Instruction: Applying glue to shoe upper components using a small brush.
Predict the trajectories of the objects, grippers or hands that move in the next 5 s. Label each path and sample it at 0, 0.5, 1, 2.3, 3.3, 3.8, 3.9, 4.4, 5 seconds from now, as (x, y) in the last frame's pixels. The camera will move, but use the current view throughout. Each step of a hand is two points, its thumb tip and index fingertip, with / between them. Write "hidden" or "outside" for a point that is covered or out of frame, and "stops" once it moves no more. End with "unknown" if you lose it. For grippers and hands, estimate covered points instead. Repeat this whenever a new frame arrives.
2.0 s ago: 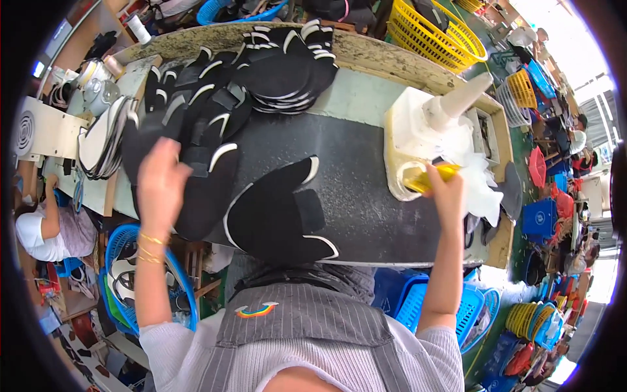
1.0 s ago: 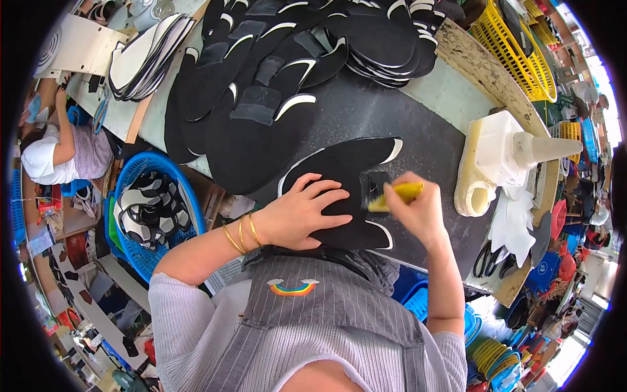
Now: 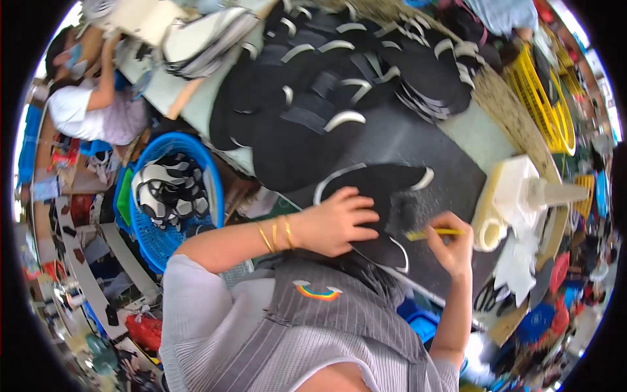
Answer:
yellow glue brush: (433, 233) (497, 251) (504, 266) (504, 266) (502, 255) (520, 264) (494, 262) (451, 179) (451, 212)
black shoe upper with white trim: (377, 206) (241, 55) (253, 70) stops
stack of black shoe uppers: (433, 78) (433, 78) (425, 71) (391, 199) (384, 192) stops
left hand: (347, 245)/(376, 235) (314, 91)/(311, 54) (418, 81)/(390, 65) (374, 110)/(394, 101) (373, 232)/(415, 192) (351, 253)/(390, 229) (353, 254)/(390, 230) (356, 255)/(391, 231) (361, 254)/(389, 221)
right hand: (429, 230)/(433, 231) (487, 252)/(495, 240) (470, 135)/(476, 140) (450, 201)/(483, 167) (497, 262)/(502, 252) (523, 261)/(524, 257) (510, 252)/(510, 249) (448, 171)/(444, 174) (439, 206)/(438, 205)

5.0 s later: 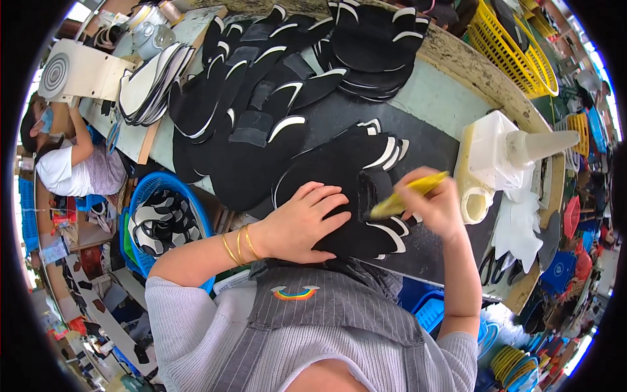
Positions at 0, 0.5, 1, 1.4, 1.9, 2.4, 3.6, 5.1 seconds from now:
yellow glue brush: (408, 195) (407, 200) (484, 199) (481, 276) (362, 267) (437, 183) (408, 184) (400, 173)
black shoe upper with white trim: (335, 194) (335, 194) (340, 186) (341, 183) (321, 150) (184, 150) stops
black shoe upper with white trim: hidden hidden hidden hidden (317, 206) (317, 206) (324, 188) (253, 64)
left hand: (329, 254)/(348, 216) (323, 254)/(345, 219) (321, 251)/(339, 210) (318, 238)/(333, 198) (278, 171)/(281, 150) (319, 241)/(332, 205) (314, 236)/(340, 219) (306, 246)/(331, 223)
right hand: (396, 190)/(396, 189) (403, 187)/(405, 188) (497, 192)/(492, 189) (473, 270)/(477, 258) (358, 262)/(363, 242) (436, 179)/(434, 177) (401, 180)/(407, 182) (390, 168)/(391, 168)

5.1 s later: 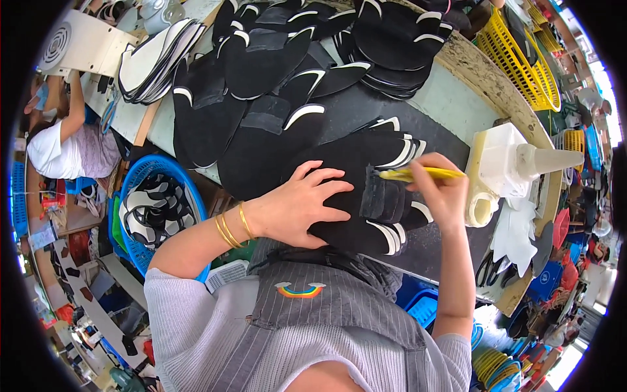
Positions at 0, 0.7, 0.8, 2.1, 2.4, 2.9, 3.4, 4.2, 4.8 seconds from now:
yellow glue brush: (419, 174) (439, 190) (432, 187) (419, 179) (410, 186) (423, 175) (481, 208) (469, 211) (415, 179)
black shoe upper with white trim: hidden hidden hidden (351, 189) (351, 189) (351, 189) (357, 195) (228, 107) (228, 107)
left hand: (319, 242)/(346, 220) (315, 231)/(343, 216) (315, 232)/(343, 216) (328, 245)/(350, 218) (328, 246)/(353, 225) (325, 244)/(351, 227) (326, 210)/(356, 198) (334, 245)/(359, 212) (341, 246)/(362, 212)
right hand: (412, 169)/(412, 169) (424, 189)/(423, 189) (423, 182)/(422, 182) (412, 167)/(411, 170) (403, 173)/(405, 180) (414, 170)/(416, 169) (481, 197)/(480, 200) (473, 195)/(469, 199) (398, 178)/(403, 182)

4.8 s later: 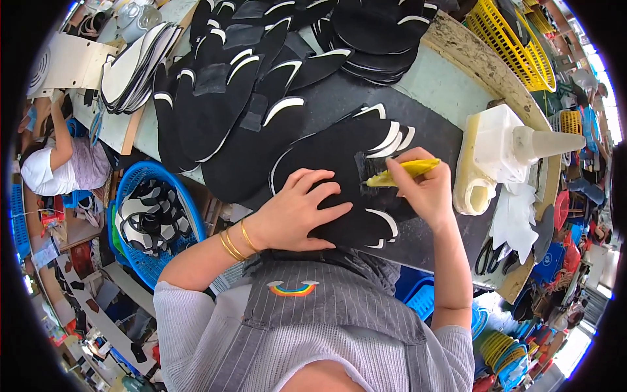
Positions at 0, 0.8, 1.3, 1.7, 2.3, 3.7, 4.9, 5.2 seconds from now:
yellow glue brush: (403, 172) (408, 183) (480, 253) (443, 217) (511, 213) (411, 152) (411, 159) (404, 172)
black shoe upper with white trim: (335, 183) (335, 183) (281, 108) (199, 121) stops
black shoe upper with white trim: hidden hidden (335, 186) (335, 186) (336, 172) (288, 38) stops
left hand: (329, 245)/(348, 210) (319, 242)/(345, 201) (271, 159)/(264, 142) (303, 232)/(324, 190) (326, 223)/(348, 210) (329, 239)/(352, 224) (322, 235)/(354, 199) (322, 237)/(353, 203)
right hand: (383, 173)/(390, 177) (397, 188)/(404, 188) (465, 238)/(468, 239) (432, 216)/(443, 209) (517, 198)/(514, 202) (396, 147)/(403, 149) (402, 147)/(405, 156) (392, 165)/(400, 170)

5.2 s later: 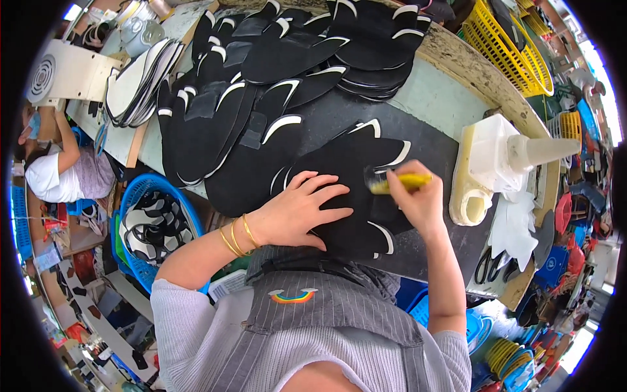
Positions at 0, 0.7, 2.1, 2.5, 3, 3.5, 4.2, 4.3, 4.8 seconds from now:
yellow glue brush: (400, 182) (414, 180) (504, 226) (457, 179) (386, 147) (406, 181) (425, 195) (479, 201) (496, 214)
black shoe upper with white trim: hidden hidden (348, 184) (336, 179) (336, 179) (336, 179) (338, 182) (351, 202) (229, 144)
left hand: (321, 247)/(350, 214) (315, 227)/(341, 221) (314, 191)/(320, 164) (347, 228)/(361, 208) (343, 239)/(360, 225) (342, 237)/(360, 226) (333, 233)/(363, 221) (313, 239)/(340, 219) (340, 247)/(357, 216)
right hand: (388, 176)/(396, 181) (405, 179)/(409, 179) (515, 215)/(511, 218) (459, 167)/(457, 169) (371, 141)/(380, 147) (391, 176)/(397, 179) (417, 189)/(423, 193) (476, 191)/(478, 194) (504, 197)/(499, 200)

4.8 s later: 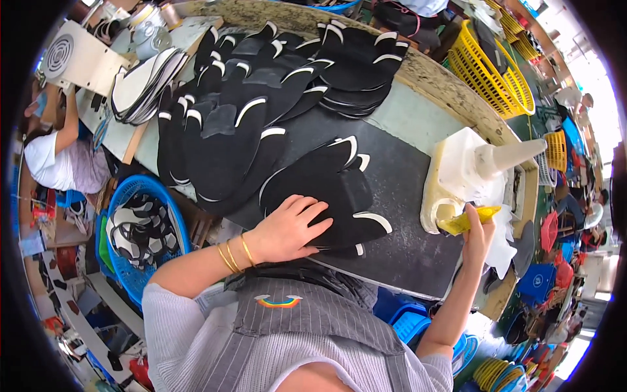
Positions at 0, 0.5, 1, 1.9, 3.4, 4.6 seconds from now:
yellow glue brush: (468, 219) (359, 160) (369, 199) (448, 232) (356, 177) (366, 199)
black shoe upper with white trim: (321, 196) (321, 196) (321, 196) (327, 188) (215, 85) (215, 85)
left hand: (314, 250)/(330, 220) (308, 250)/(324, 224) (309, 249)/(324, 226) (318, 211)/(327, 198) (291, 252)/(313, 235) (293, 254)/(317, 238)
right hand: (475, 201)/(470, 206) (346, 152)/(354, 160) (356, 199)/(367, 199) (419, 226)/(423, 221) (343, 167)/(352, 176) (355, 198)/(362, 196)

